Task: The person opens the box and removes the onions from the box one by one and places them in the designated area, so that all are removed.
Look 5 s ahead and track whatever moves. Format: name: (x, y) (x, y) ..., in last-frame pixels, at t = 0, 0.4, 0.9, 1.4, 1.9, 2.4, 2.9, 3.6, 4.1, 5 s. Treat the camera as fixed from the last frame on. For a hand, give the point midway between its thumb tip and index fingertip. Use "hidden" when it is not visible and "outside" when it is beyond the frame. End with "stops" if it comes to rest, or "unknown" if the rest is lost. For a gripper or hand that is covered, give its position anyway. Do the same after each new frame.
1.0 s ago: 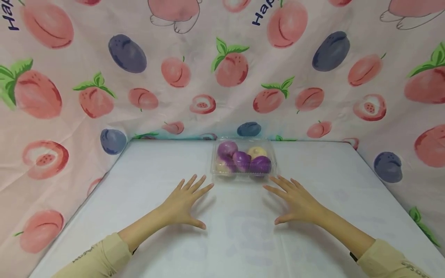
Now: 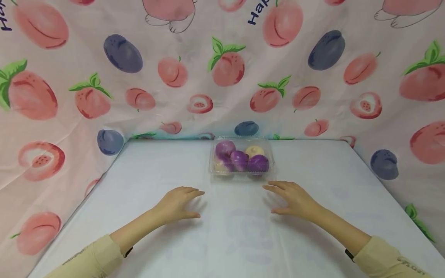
left hand: (203, 204) (198, 204) (193, 195) (199, 179) (201, 173) (207, 172) (211, 171) stops
right hand: (268, 198) (266, 195) (251, 194) (234, 185) (223, 173) (214, 166) (211, 166) (211, 171) (213, 169) (229, 165)

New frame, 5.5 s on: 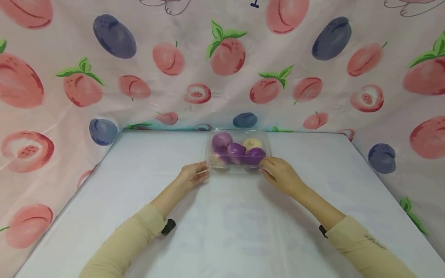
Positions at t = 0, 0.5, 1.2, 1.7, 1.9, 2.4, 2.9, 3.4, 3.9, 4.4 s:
left hand: (206, 164) (213, 170) (237, 167) (242, 163) (247, 162) (248, 165) (247, 165) (244, 171) (229, 170) (215, 165)
right hand: (261, 168) (273, 166) (273, 167) (269, 168) (270, 167) (270, 165) (271, 163) (273, 162) (273, 159) (274, 151)

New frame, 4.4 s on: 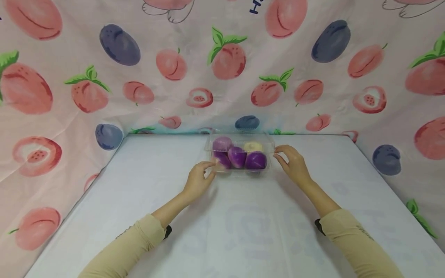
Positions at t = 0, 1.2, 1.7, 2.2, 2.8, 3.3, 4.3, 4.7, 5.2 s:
clear plastic clamshell box: (241, 153) (239, 153) (240, 160) (243, 169) (243, 171) (244, 176) stops
dark purple onion: (256, 161) (256, 161) (258, 170) (261, 181) (261, 182) (264, 190) stops
cream white onion: (253, 149) (253, 149) (254, 156) (258, 166) (258, 167) (260, 173) stops
left hand: (217, 167) (216, 158) (216, 166) (217, 175) (218, 176) (219, 180) stops
right hand: (276, 153) (277, 137) (281, 138) (284, 125) (276, 132) (275, 140) (269, 146) (270, 149) (265, 165)

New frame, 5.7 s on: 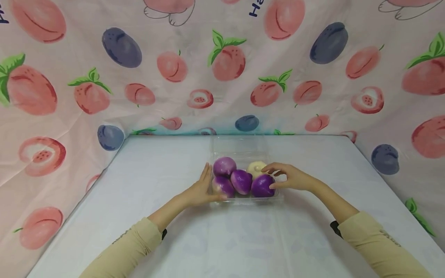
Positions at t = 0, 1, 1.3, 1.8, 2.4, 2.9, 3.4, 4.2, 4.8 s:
dark purple onion: (263, 186) (263, 187) (263, 186) (264, 181) (266, 174) (270, 166) (277, 155) (290, 155) (288, 158)
right hand: (267, 179) (265, 184) (266, 182) (265, 176) (270, 168) (276, 158) (282, 155) (296, 155) (293, 156)

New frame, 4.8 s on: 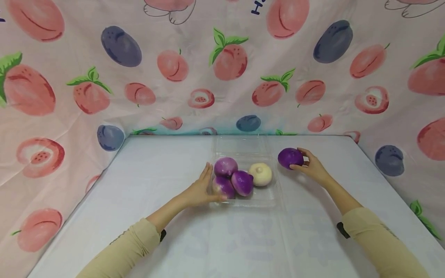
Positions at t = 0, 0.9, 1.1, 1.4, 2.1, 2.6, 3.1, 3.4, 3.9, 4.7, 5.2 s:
right hand: (295, 157) (292, 158) (292, 158) (292, 158) (291, 156) (284, 158) (274, 161) (268, 167) (264, 174) stops

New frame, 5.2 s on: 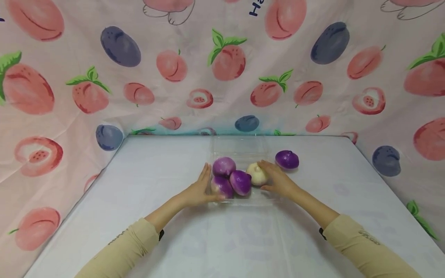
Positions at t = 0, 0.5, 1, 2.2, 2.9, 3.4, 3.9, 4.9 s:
cream white onion: (258, 174) (257, 174) (259, 175) (260, 171) (278, 168) (292, 170) (303, 170) (313, 166)
right hand: (262, 175) (261, 174) (260, 174) (263, 170) (280, 167) (294, 168) (306, 169) (313, 164)

